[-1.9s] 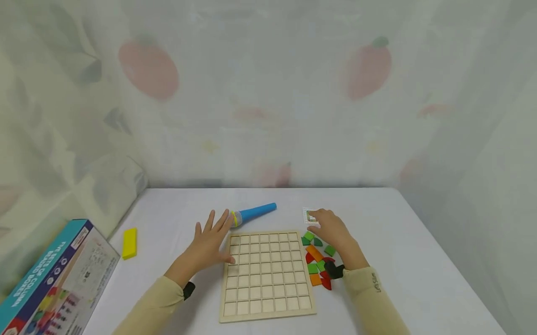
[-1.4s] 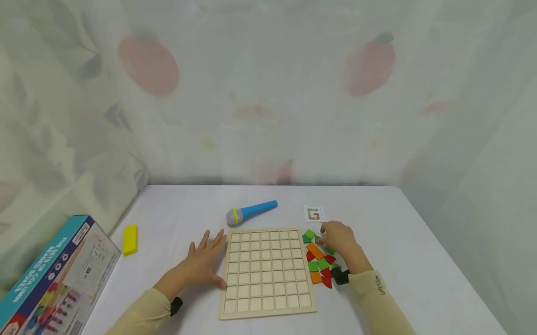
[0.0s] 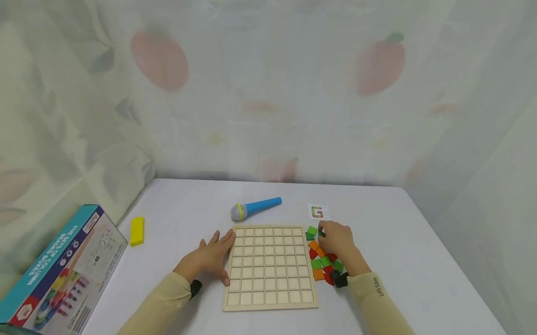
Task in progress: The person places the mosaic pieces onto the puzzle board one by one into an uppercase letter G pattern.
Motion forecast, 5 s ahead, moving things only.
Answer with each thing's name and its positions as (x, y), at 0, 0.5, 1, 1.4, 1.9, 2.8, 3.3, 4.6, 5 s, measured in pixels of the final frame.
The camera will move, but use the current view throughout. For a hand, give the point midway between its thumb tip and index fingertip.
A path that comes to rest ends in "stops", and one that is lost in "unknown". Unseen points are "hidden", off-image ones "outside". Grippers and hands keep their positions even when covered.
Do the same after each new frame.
dark green quarter-circle tile: (322, 234) (311, 229) (272, 232) (250, 238) stops
right hand: (313, 238) (302, 234) (265, 235) (244, 241) (242, 242) (244, 238) (278, 227) (307, 235) (310, 231)

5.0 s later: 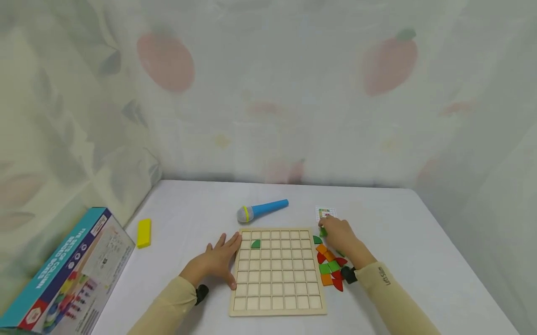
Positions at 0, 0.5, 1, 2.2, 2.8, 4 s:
light green square tile: (323, 232) (296, 229) (269, 237) (266, 243) stops
right hand: (317, 234) (290, 232) (265, 239) (260, 245) (267, 239) (318, 249)

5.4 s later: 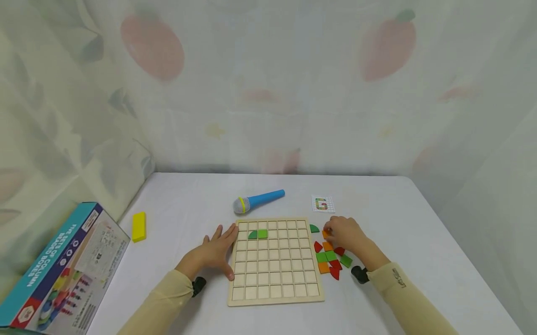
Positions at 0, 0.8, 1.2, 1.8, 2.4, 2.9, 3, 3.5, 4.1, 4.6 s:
orange square tile: (326, 234) (298, 227) (283, 230) (273, 233) stops
right hand: (320, 238) (291, 230) (275, 234) (266, 237) (267, 235) (288, 230) (293, 229) (306, 230) (306, 229) (296, 227)

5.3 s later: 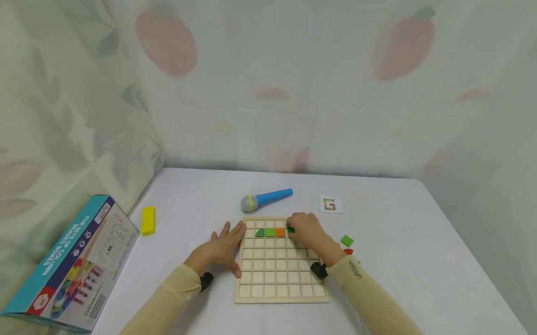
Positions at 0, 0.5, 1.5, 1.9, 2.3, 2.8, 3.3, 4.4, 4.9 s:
light green square tile: (347, 241) (347, 241) (347, 241) (347, 241) (347, 241) hidden hidden (330, 231) (292, 230)
right hand: (282, 232) (280, 235) (286, 225) (287, 227) (297, 227) (316, 230) (335, 236) (322, 233) (283, 233)

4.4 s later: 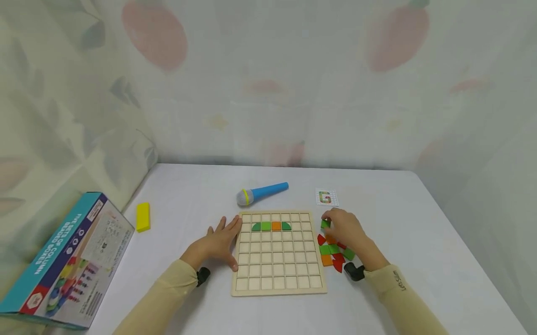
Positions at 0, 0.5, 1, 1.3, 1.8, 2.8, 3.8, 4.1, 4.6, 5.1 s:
light green square tile: (326, 224) (288, 224) (264, 233) (257, 235) stops
right hand: (318, 226) (280, 227) (255, 234) (249, 238) (247, 238) (263, 232) (317, 233) (325, 239) stops

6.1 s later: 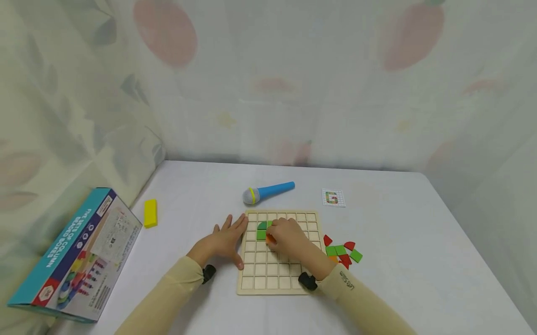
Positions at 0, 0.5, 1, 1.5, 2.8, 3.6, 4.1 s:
orange square tile: (270, 238) (261, 244) stops
light green square tile: (356, 256) (356, 256) (356, 256) (356, 256) hidden (359, 255) (328, 248)
right hand: (264, 242) (255, 248) (252, 249) (263, 241) (338, 247) (351, 259) (320, 250)

